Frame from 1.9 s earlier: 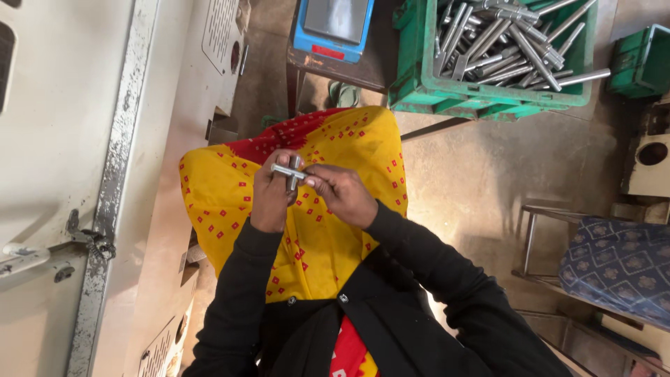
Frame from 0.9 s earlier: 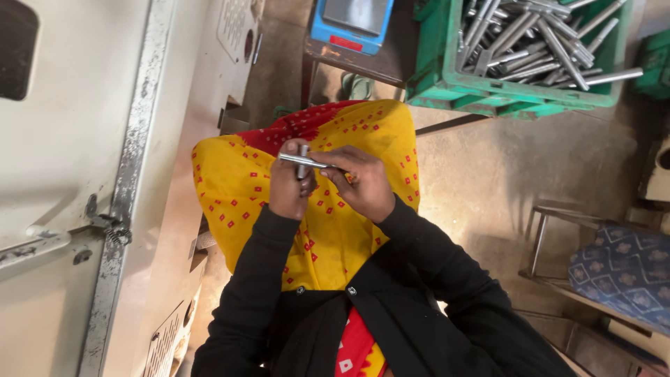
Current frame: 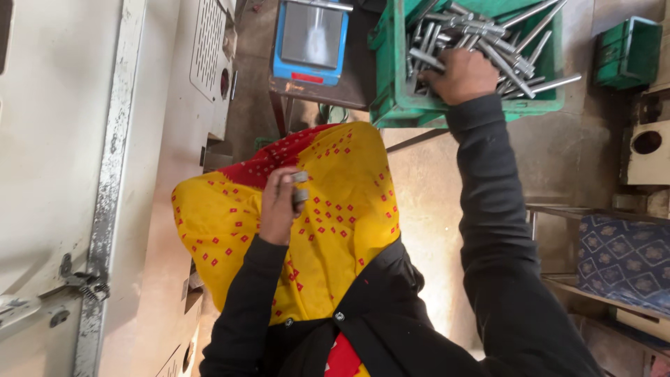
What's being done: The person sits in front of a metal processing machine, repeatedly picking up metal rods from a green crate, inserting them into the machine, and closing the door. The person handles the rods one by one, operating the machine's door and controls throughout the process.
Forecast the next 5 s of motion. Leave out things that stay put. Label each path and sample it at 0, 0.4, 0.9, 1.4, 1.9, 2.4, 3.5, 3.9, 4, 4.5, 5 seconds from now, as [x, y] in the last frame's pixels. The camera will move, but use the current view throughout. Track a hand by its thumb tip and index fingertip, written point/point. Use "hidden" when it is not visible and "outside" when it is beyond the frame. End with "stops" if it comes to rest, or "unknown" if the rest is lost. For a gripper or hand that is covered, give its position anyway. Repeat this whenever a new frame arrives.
steel rod: [427, 60] [518, 42] [328, 147] [273, 183] [285, 191] [271, 188] [277, 199] [292, 222] [299, 218] [446, 61] outside
silver snap gauge plate: [298, 187] [424, 84] [430, 57] stops
dark steel snap gauge: [466, 69] [484, 62] [295, 170] [274, 194] [274, 199] [267, 199] [273, 205] [302, 208] [309, 205] [287, 197] [291, 201]
left hand: [287, 175]/[298, 173] [408, 92]/[412, 69] [285, 153]/[304, 148] [269, 168]/[294, 164] [261, 172]/[287, 176] [253, 178]/[273, 177] [266, 179]/[289, 183] [284, 187]/[301, 195] [293, 186]/[309, 194] [269, 179]/[285, 184] [273, 187]/[289, 191]
right hand: [422, 74]/[441, 65] [493, 63]/[505, 74] [342, 167]/[332, 149] [299, 194]/[298, 182] [302, 203]/[299, 190] [296, 198]/[287, 182] [297, 206]/[293, 196] [296, 236]/[302, 217] [306, 239]/[310, 219] [433, 69]/[438, 66] outside

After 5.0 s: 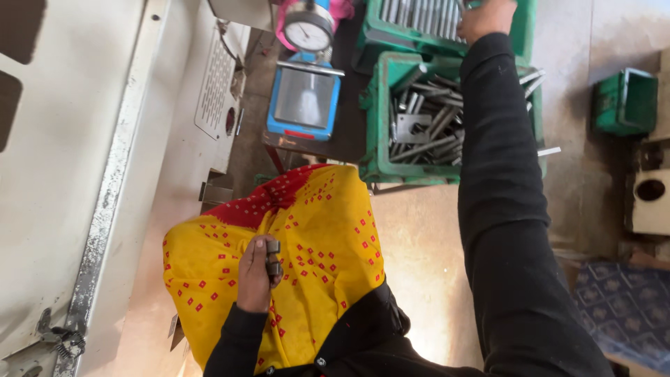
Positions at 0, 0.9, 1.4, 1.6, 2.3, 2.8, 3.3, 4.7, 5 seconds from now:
dark steel snap gauge: [273, 259] [280, 261] [273, 272] [272, 272] [269, 268] [272, 254] [317, 239] [419, 133] [419, 133]
bunch of steel rods: hidden hidden hidden [409, 113] [420, 117] [253, 261] [281, 276] [257, 258] [294, 241]
left hand: [258, 241]/[275, 244] [269, 250]/[278, 247] [263, 258]/[272, 253] [262, 259]/[272, 253] [266, 259]/[268, 244] [257, 242]/[275, 241] [282, 258]/[294, 255] [233, 235]/[250, 231] [272, 212]/[295, 214]
right hand: [461, 7]/[459, 0] [417, 133]/[426, 112] [393, 135]/[396, 107] [403, 123]/[398, 102] [437, 117]/[436, 111] [293, 302]/[280, 282] [342, 228]/[334, 223] [269, 278]/[265, 254] [303, 273]/[309, 250]

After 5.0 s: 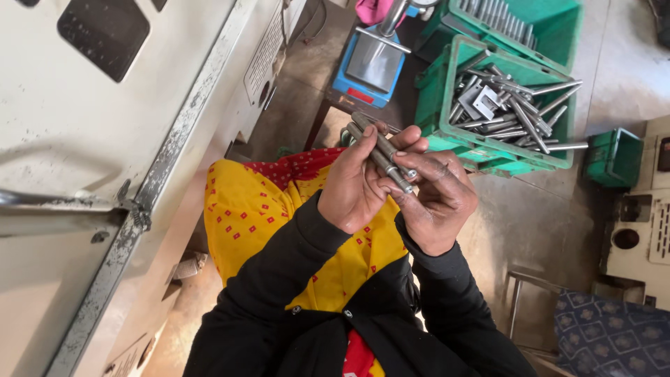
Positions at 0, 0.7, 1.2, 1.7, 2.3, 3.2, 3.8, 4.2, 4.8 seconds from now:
bunch of steel rods: [382, 153] [388, 179] [331, 193] [311, 194] [355, 208] [342, 242] [337, 173] [329, 169] [317, 160]
handful of steel rods: hidden hidden hidden [514, 115] [401, 231] hidden hidden hidden hidden
left hand: [363, 129]/[386, 132] [376, 132]/[399, 142] [326, 179]/[333, 178] [308, 181]/[313, 180] [363, 210]/[367, 207] [351, 234]/[355, 227] [326, 155]/[348, 139] [315, 148]/[331, 130] [294, 148]/[302, 137]
right hand: [385, 182]/[402, 156] [385, 204]/[395, 170] [506, 120]/[527, 107] [524, 129]/[541, 137] [443, 228]/[427, 226] [361, 197]/[353, 184] [354, 195]/[351, 173] [355, 194]/[347, 181] [352, 192]/[353, 200]

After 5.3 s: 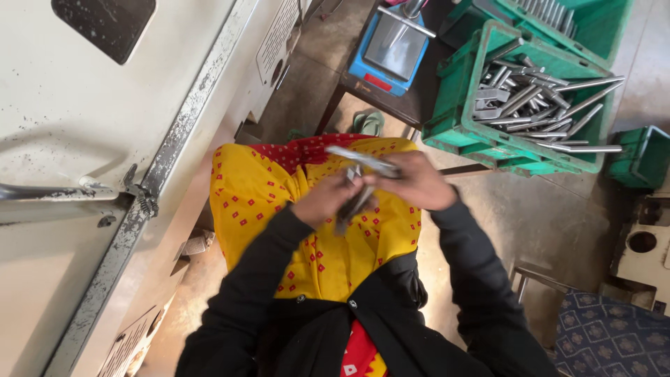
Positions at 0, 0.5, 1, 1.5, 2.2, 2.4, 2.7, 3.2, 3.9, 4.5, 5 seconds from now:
bunch of steel rods: [353, 194] [335, 205] [323, 166] [326, 188] [399, 190] [401, 192] [399, 193] [396, 193] [420, 180] [364, 210] [339, 221]
left hand: [352, 177]/[359, 178] [325, 167]/[357, 177] [335, 161]/[329, 146] [352, 177]/[340, 173] [365, 141]/[385, 146] [372, 148]/[396, 149] [370, 153]/[395, 152] [370, 149]/[396, 149] [370, 158]/[397, 155] [371, 235]/[373, 221] [351, 219]/[353, 222]
right hand: [374, 178]/[382, 175] [366, 198]/[348, 188] [374, 168]/[352, 151] [371, 161]/[356, 164] [363, 171]/[375, 166] [368, 173]/[380, 165] [367, 176]/[379, 164] [366, 176]/[378, 167] [402, 162]/[404, 164] [400, 200]/[402, 186] [533, 130]/[544, 151]

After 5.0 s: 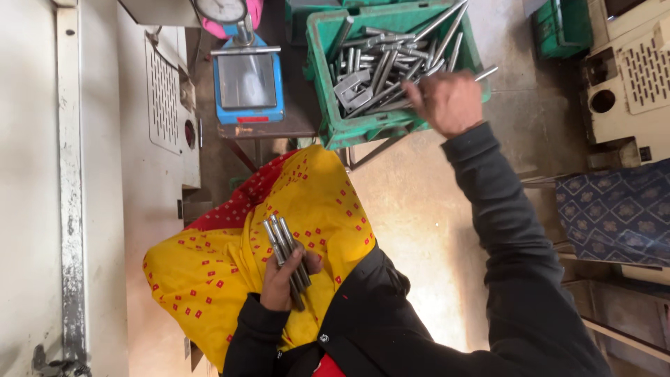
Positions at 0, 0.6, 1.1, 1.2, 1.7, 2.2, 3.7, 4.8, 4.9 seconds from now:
bunch of steel rods: [287, 259] [308, 268] [292, 268] [290, 262] [252, 220] [310, 243] [275, 210] [274, 219] [273, 218]
handful of steel rods: hidden hidden hidden hidden hidden hidden hidden [305, 201] [316, 185]
left hand: [296, 251]/[301, 251] [319, 265]/[323, 257] [295, 260]/[303, 255] [294, 256]/[302, 250] [292, 225]/[284, 222] [266, 209]/[264, 211] [284, 225]/[286, 206] [278, 209]/[286, 183] [276, 210]/[288, 180]
right hand: [411, 84]/[432, 97] [379, 109]/[370, 101] [427, 101]/[421, 105] [400, 149]/[394, 152] [314, 195]/[281, 205] [306, 202]/[269, 197] [294, 225]/[283, 189] [310, 215]/[304, 187] [327, 200]/[320, 177]

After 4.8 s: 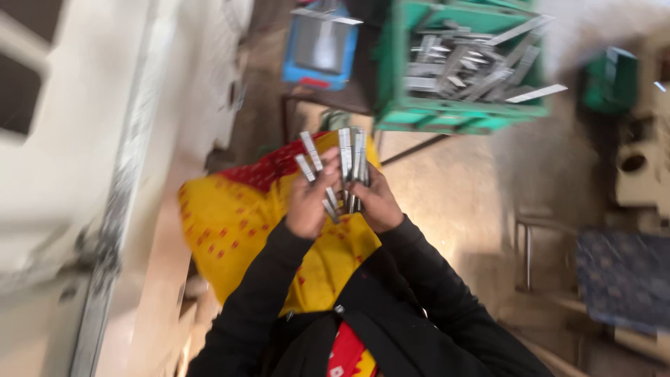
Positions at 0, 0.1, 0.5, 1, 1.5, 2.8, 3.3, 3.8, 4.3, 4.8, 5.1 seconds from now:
bunch of steel rods: [318, 178] [321, 175] [291, 201] [303, 174] [234, 212] [235, 193] [248, 201] [245, 200] [227, 218] [197, 225] [153, 220]
handful of steel rods: [353, 168] [368, 154] [531, 35] [521, 44] hidden hidden hidden hidden hidden hidden hidden
sliding machine door with windows: [24, 350] [24, 350] [24, 350] [24, 350] [24, 350] [24, 350] outside outside outside outside outside
left hand: [327, 168]/[336, 149] [329, 166]/[342, 145] [295, 185]/[304, 177] [307, 176]/[308, 156] [229, 223]/[219, 193] outside outside outside outside outside [124, 232]/[103, 215]
right hand: [350, 186]/[348, 160] [371, 174]/[367, 152] [513, 56]/[538, 36] [437, 100]/[461, 73] [254, 216]/[233, 203] [226, 167]/[223, 183] [236, 176]/[235, 190] [231, 177]/[230, 190] [201, 194]/[201, 206] [178, 212]/[171, 221] [165, 221]/[136, 218]

